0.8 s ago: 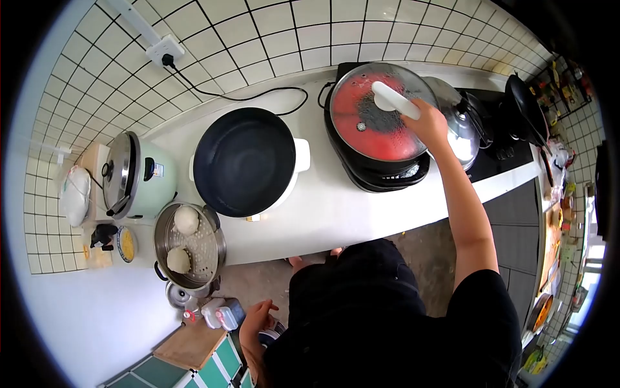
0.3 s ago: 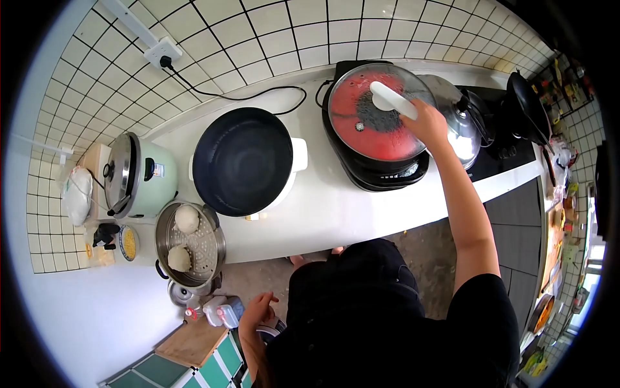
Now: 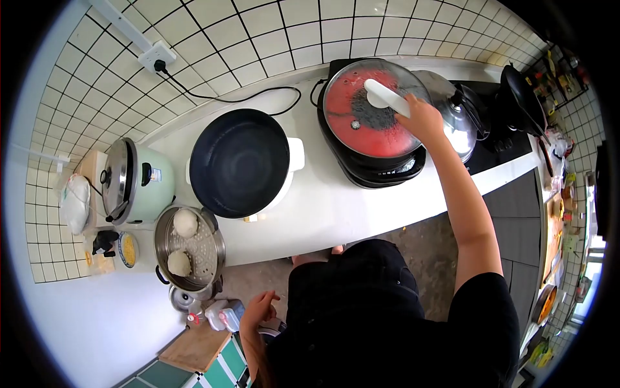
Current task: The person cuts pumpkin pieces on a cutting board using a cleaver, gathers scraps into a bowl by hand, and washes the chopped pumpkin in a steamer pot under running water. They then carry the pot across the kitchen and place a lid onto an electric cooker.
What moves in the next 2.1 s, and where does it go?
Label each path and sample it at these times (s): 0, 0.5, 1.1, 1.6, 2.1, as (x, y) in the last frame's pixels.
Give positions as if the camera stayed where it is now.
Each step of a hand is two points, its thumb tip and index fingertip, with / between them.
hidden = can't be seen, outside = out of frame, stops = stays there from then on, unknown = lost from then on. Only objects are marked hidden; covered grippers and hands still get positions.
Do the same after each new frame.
left hand: (272, 292)/(278, 301) (274, 258)/(273, 266) (444, 300)/(434, 297) (491, 338)/(487, 334) (529, 328)/(527, 325)
right hand: (399, 117)/(408, 99) (458, 198)/(483, 178) (418, 367)/(423, 368) (468, 376)/(467, 372) (492, 370)/(491, 365)

